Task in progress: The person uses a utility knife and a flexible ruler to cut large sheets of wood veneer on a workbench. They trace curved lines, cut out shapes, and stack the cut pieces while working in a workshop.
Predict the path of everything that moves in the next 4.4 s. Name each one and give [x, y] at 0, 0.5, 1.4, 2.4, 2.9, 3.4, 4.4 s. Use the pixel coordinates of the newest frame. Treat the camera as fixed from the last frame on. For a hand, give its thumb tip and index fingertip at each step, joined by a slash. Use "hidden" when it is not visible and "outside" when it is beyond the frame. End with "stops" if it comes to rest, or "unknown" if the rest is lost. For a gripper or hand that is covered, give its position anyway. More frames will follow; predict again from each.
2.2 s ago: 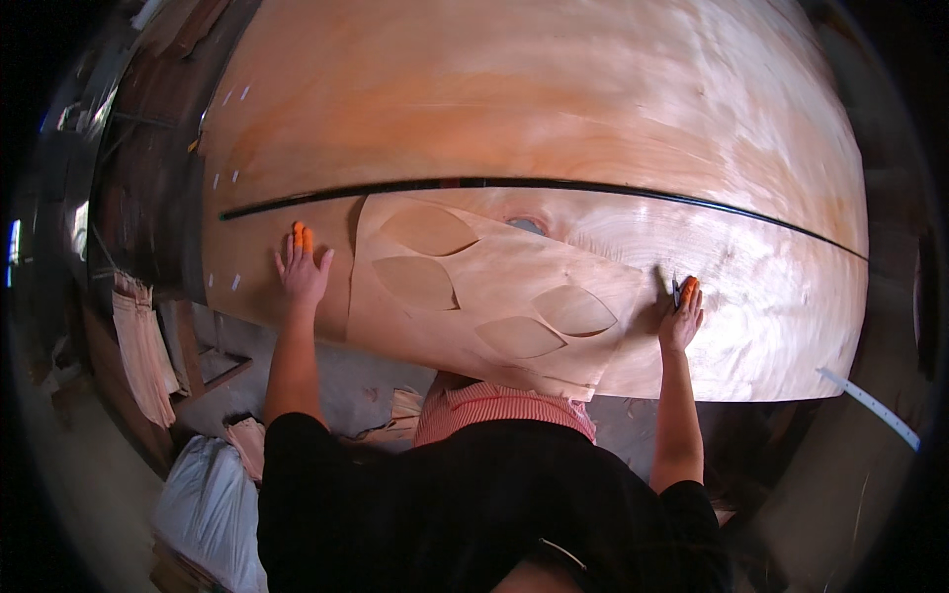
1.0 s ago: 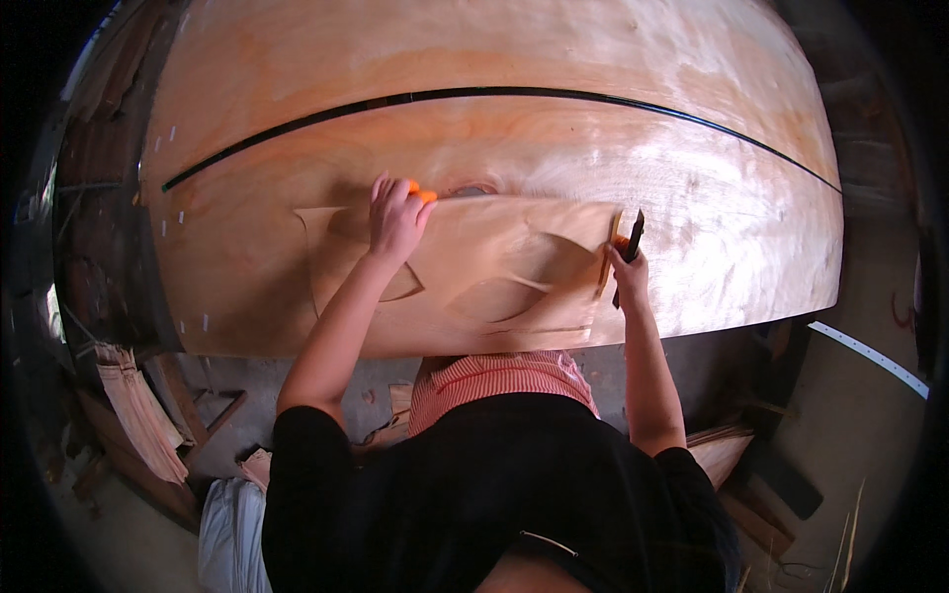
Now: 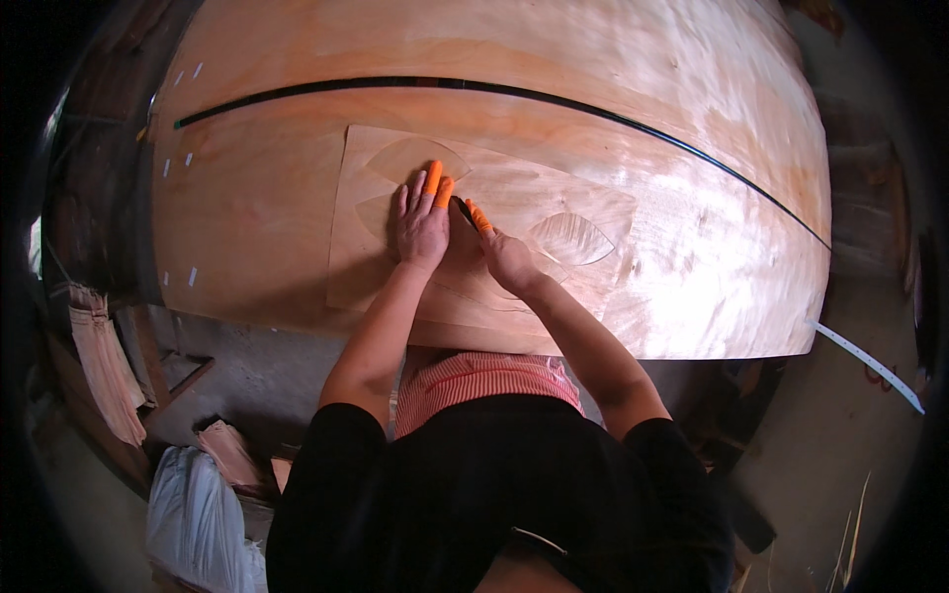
veneer offcut with leaf-shaped holes: [477, 240] [478, 240] [464, 243] [489, 247] [488, 245] [484, 243] [456, 262]
black utility knife: [467, 213] [523, 229] [491, 171] [573, 231] [619, 230] [637, 204] [585, 467]
left hand: [444, 206]/[446, 179] [460, 214]/[443, 184] [463, 212]/[445, 182] [489, 214]/[497, 183] [487, 216]/[494, 182] [488, 215]/[495, 183] [454, 205]/[440, 175]
right hand: [485, 244]/[479, 209] [551, 236]/[511, 225] [510, 164]/[467, 187] [574, 263]/[581, 239] [617, 238]/[642, 206] [630, 209]/[637, 210] [575, 425]/[582, 434]

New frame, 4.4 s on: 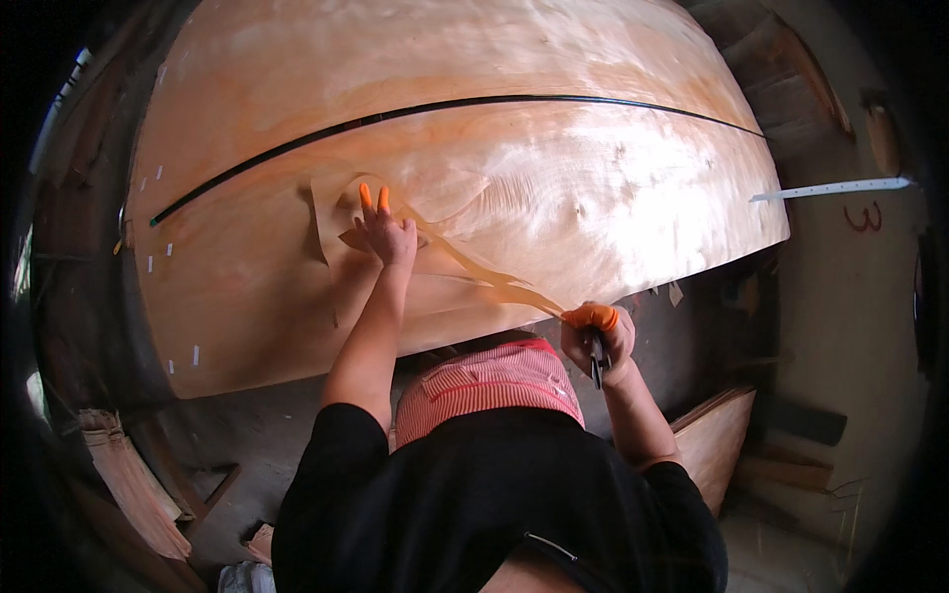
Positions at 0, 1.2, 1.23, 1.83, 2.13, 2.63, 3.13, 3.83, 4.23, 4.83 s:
veneer offcut with leaf-shaped holes: [423, 259] [538, 362] [530, 360] [339, 154] [326, 44] [309, 110] stops
black utility knife: [596, 356] [666, 381] [664, 379] [601, 393] [565, 399] [590, 299] [526, 207] [513, 203] [541, 194] [454, 177]
left hand: [405, 214]/[386, 191] [484, 398]/[471, 410] [480, 400]/[469, 411] [221, 101]/[231, 123] [266, 56]/[253, 52] [377, 180]/[369, 175] [482, 234]/[476, 195] [484, 226]/[485, 199] [483, 229]/[481, 195] [430, 212]/[430, 189]
right hand: [567, 322]/[574, 320] [649, 384]/[649, 377] [648, 384]/[648, 376] [568, 415]/[563, 412] [556, 417]/[558, 414] [585, 314]/[588, 314] [515, 220]/[513, 226] [500, 217]/[502, 223] [535, 206]/[533, 212] [446, 196]/[447, 202]

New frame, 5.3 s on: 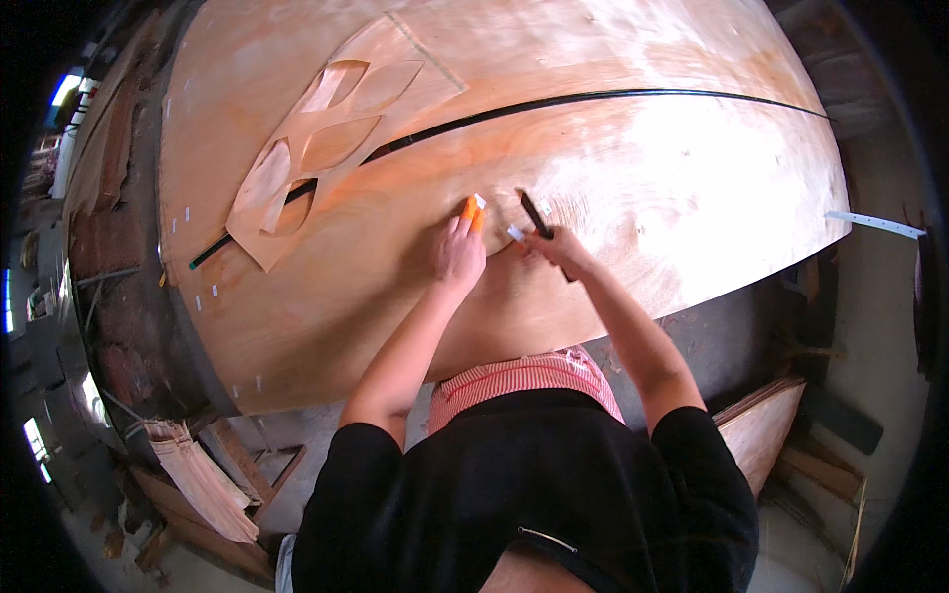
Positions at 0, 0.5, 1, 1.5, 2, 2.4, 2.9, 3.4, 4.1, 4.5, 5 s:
veneer offcut with leaf-shaped holes: [334, 126] [334, 126] [334, 126] [334, 126] [343, 123] [324, 127] [296, 433] [236, 514] [206, 513] [207, 511] hidden
black utility knife: [537, 219] [534, 226] [461, 219] [494, 231] [581, 334] [561, 373] [472, 422] [410, 443] [278, 431] [211, 390] [244, 299]
long black rod: [497, 113] [497, 113] [497, 113] [497, 113] [497, 113] [497, 113] [497, 113] [497, 113] [497, 113] [497, 113] [542, 197]
left hand: [484, 240]/[481, 219] [518, 289]/[510, 247] [451, 272]/[428, 237] [472, 280]/[451, 237] [338, 193]/[317, 170] [253, 219]/[251, 211] [250, 512]/[243, 504] [199, 561]/[195, 553] [191, 539]/[192, 536] [199, 497]/[195, 492] [166, 421]/[167, 413]
right hand: [529, 235]/[528, 240] [537, 244]/[545, 244] [458, 239]/[459, 221] [497, 251]/[495, 239] [571, 352]/[570, 340] [551, 388]/[551, 378] [472, 435]/[468, 430] [408, 454]/[405, 449] [285, 441]/[286, 438] [216, 396]/[210, 386] [240, 307]/[247, 294]

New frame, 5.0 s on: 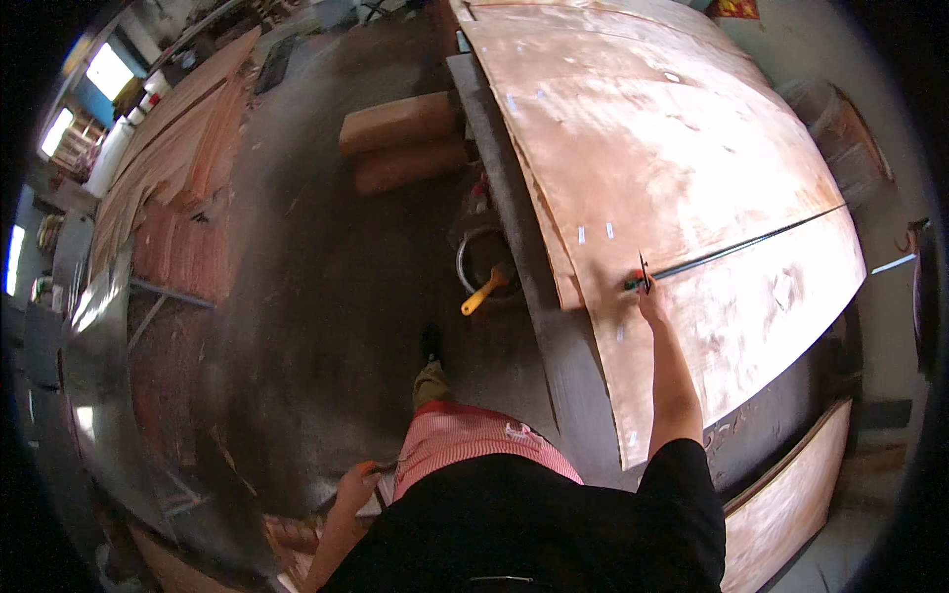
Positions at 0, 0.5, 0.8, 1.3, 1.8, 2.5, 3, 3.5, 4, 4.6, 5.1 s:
black utility knife: [645, 276] [466, 254] [487, 126] [638, 153] [658, 423] [664, 324] [708, 465] outside outside outside outside
long black rod: [734, 248] [643, 235] [626, 241] [624, 215] [662, 210] [592, 352] [618, 423] [599, 583] outside outside outside
large wood veneer sheet: [727, 259] [727, 259] [616, 151] [685, 178] [732, 276] [757, 302] [784, 399] [773, 504] [769, 536] [766, 541] [780, 538]
left hand: [378, 477]/[373, 466] [411, 271]/[413, 265] [412, 293]/[413, 289] [466, 263]/[466, 242] [485, 328]/[479, 329] [596, 392]/[599, 376] [545, 399]/[545, 395] [609, 510]/[600, 504] [661, 526]/[639, 537] [666, 494]/[666, 496] [678, 492]/[678, 493]
right hand: [640, 282]/[642, 273] [492, 254]/[471, 229] [505, 131]/[492, 119] [621, 159]/[630, 151] [664, 409]/[667, 399] [647, 326]/[643, 334] [697, 451]/[687, 459] outside outside outside outside

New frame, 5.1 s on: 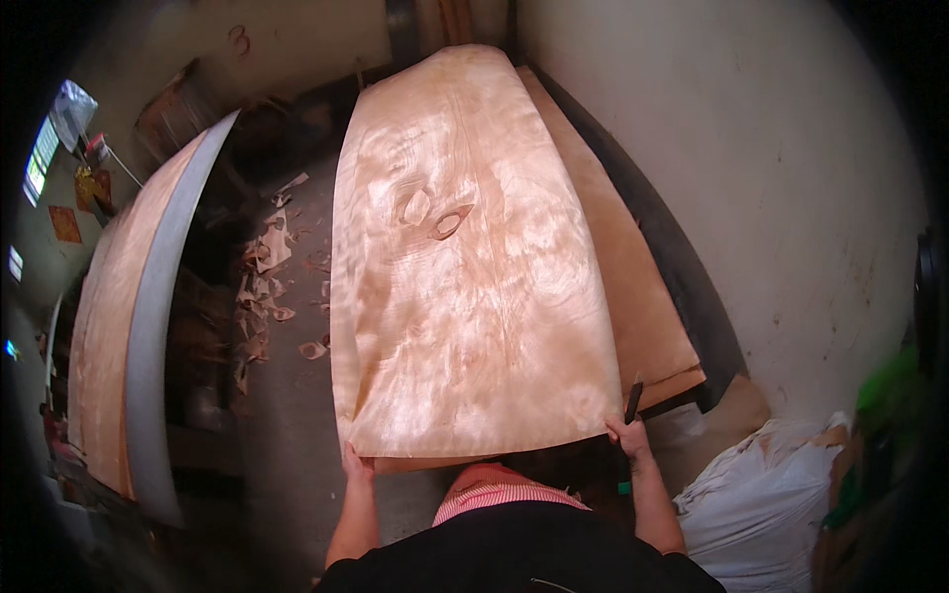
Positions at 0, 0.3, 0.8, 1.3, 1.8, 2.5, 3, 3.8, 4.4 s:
black utility knife: [633, 402] [638, 400] [620, 402] [629, 407] [635, 393] [653, 381] [658, 387] [634, 402] [635, 410]
long black rod: [624, 477] [633, 471] [620, 460] [630, 451] [639, 443] [661, 428] [664, 433] [639, 444] [639, 450]
large wood veneer sheet: [467, 259] [469, 259] [459, 253] [476, 273] [493, 317] [512, 325] [507, 320] [523, 376] [523, 389]
left hand: [346, 440]/[357, 434] [360, 445]/[368, 441] [368, 441]/[379, 440] [412, 450]/[421, 452] [409, 458]/[414, 459] [399, 453]/[401, 455] [401, 456]/[406, 458] [445, 457]/[445, 461] [437, 458]/[439, 460]
right hand: [608, 419]/[613, 428] [615, 415]/[620, 418] [607, 411]/[611, 406] [618, 413]/[627, 407] [621, 403]/[632, 394] [644, 389]/[651, 384] [647, 398]/[656, 393] [627, 411]/[638, 408] [630, 418]/[639, 413]

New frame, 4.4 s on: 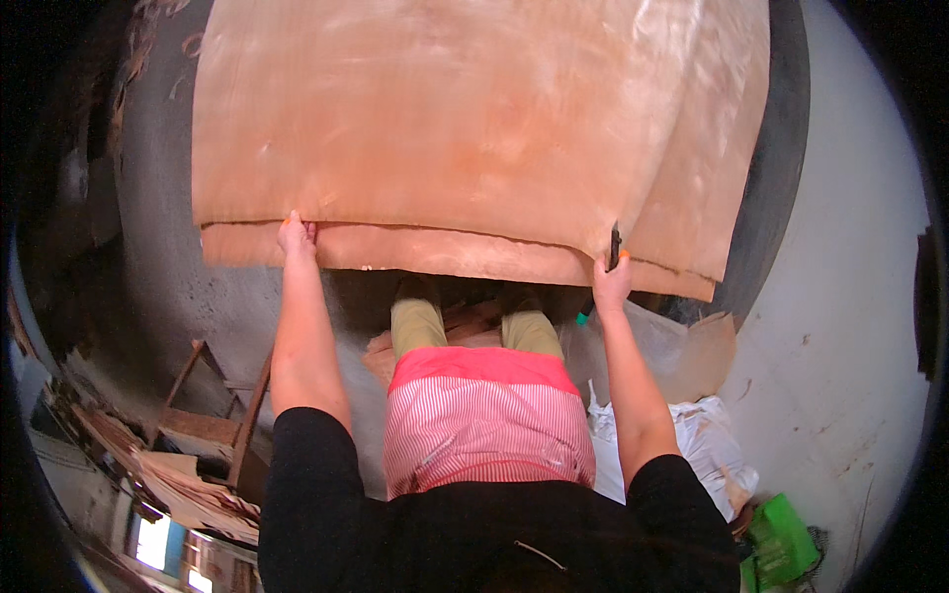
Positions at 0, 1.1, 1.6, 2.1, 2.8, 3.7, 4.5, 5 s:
long black rod: [586, 311] [683, 354] [776, 214] [672, 168] [579, 193] [445, 157] [458, 355] [420, 395]
large wood veneer sheet: [474, 111] outside stops
left hand: [293, 208]/[297, 210] [537, 322]/[547, 289] [443, 338]/[450, 296] [320, 383]/[307, 351] [278, 438]/[270, 418] [305, 423]/[299, 408] [468, 490]/[464, 503] [446, 433]/[453, 441]
right hand: [600, 255]/[617, 254] [658, 413]/[657, 419] [635, 421]/[637, 426] [569, 424]/[568, 425] [462, 440]/[464, 436] [416, 402]/[422, 397] [426, 574]/[446, 568] [427, 580]/[453, 575]

